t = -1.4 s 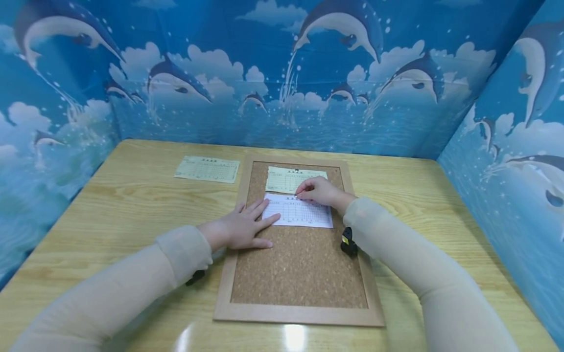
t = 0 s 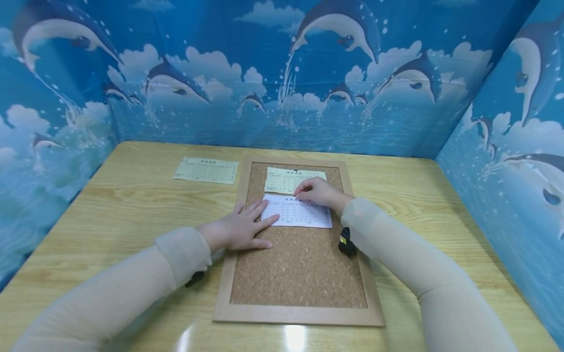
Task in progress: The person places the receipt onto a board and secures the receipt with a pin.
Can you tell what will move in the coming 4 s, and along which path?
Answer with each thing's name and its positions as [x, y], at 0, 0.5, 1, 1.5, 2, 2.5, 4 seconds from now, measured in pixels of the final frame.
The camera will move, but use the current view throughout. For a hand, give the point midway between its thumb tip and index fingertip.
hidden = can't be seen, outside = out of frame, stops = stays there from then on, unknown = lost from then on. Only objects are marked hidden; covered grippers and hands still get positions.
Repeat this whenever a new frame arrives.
right hand: [295, 196] [295, 196] [295, 196] [295, 196] [295, 197] [295, 196] [309, 196]

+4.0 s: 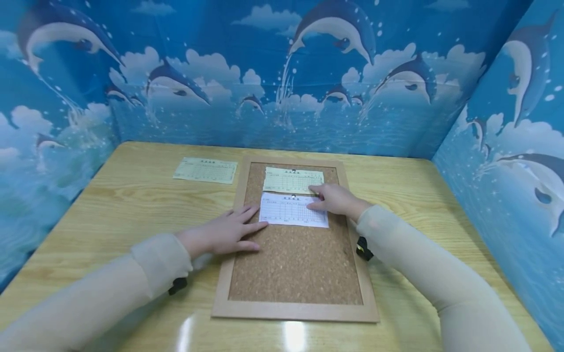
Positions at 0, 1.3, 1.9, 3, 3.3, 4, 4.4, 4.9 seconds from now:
pale green receipt: [205, 170] [205, 170] [205, 170] [205, 170] [207, 169] [204, 172] [202, 178] [209, 186]
right hand: [306, 196] [302, 191] [278, 192] [248, 189] [238, 188] [231, 191] [234, 192] [225, 198]

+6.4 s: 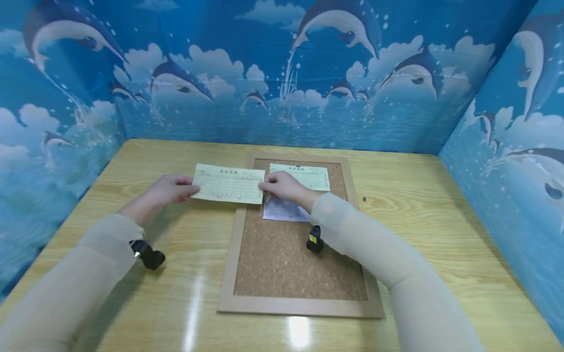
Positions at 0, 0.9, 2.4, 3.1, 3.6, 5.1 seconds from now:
pale green receipt: [228, 184] [244, 188] [260, 196] [270, 203] [276, 206] [286, 216]
left hand: [196, 190] [212, 191] [227, 199] [236, 206] [242, 209] [251, 221]
right hand: [261, 189] [278, 191] [295, 201] [305, 206] [311, 211] [322, 220]

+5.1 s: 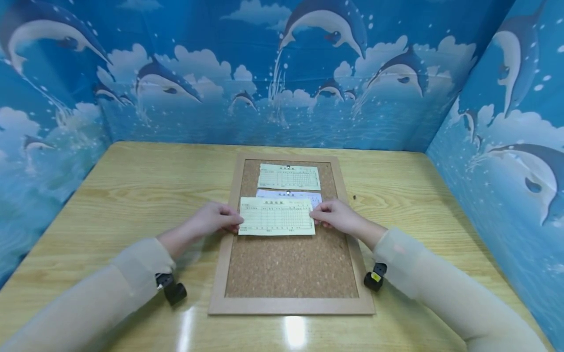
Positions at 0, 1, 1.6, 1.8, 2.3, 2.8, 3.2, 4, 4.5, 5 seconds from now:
pale green receipt: [277, 216] [285, 228] [288, 235] [289, 237] [290, 241] stops
left hand: [241, 222] [247, 235] [251, 240] [251, 243] [251, 248] [250, 248] [252, 244] [269, 257] unknown
right hand: [312, 219] [323, 230] [327, 236] [327, 238] [330, 243] [330, 243] [331, 244] [337, 229] [358, 209] [358, 199]

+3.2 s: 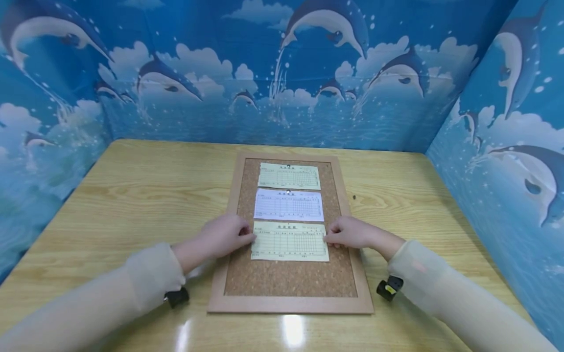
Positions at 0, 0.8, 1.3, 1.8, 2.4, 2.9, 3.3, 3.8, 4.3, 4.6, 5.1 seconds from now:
left hand: [252, 243] [269, 256] unknown
right hand: [330, 243] [337, 228] [358, 208] [358, 199] [353, 197] [356, 200] [358, 201] [360, 202] [361, 197] [357, 202] [358, 203]

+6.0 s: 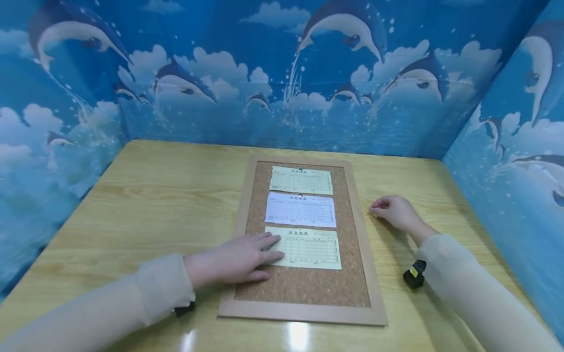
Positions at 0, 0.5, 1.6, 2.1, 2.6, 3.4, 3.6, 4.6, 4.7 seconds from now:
small metal pushpin: [369, 210] [370, 210] [371, 210] [371, 210] [368, 212] [355, 217] [351, 219] [330, 224] [328, 224]
right hand: [371, 210] [371, 210] [372, 210] [373, 211] [367, 214] [355, 219] [351, 221] [330, 227] [328, 227]

